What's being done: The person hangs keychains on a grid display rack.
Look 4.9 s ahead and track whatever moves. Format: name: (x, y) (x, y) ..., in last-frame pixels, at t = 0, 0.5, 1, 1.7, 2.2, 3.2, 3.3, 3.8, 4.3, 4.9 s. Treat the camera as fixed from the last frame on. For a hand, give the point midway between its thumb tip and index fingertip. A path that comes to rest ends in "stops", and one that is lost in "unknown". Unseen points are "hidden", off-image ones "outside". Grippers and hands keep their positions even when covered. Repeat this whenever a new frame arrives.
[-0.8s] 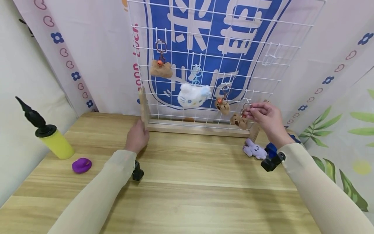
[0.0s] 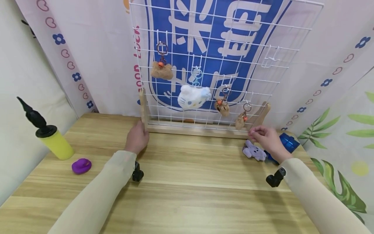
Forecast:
purple plush bunny keychain: (254, 151) (252, 153) (251, 162) (250, 165) (252, 168) (251, 171) (250, 170) (248, 167) (244, 146) (257, 127)
right hand: (245, 131) (244, 145) (239, 152) (237, 156) (238, 157) (237, 154) (238, 153) (242, 147) (247, 135) (263, 114)

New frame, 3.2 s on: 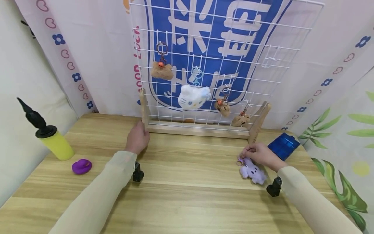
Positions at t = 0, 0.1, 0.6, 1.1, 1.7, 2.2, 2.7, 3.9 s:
purple plush bunny keychain: (252, 171) (251, 170) (248, 167) (244, 146) (257, 126) (265, 107) (272, 86) (266, 85)
right hand: (238, 154) (238, 153) (242, 147) (248, 135) (263, 113) (273, 87) (282, 62) (273, 73)

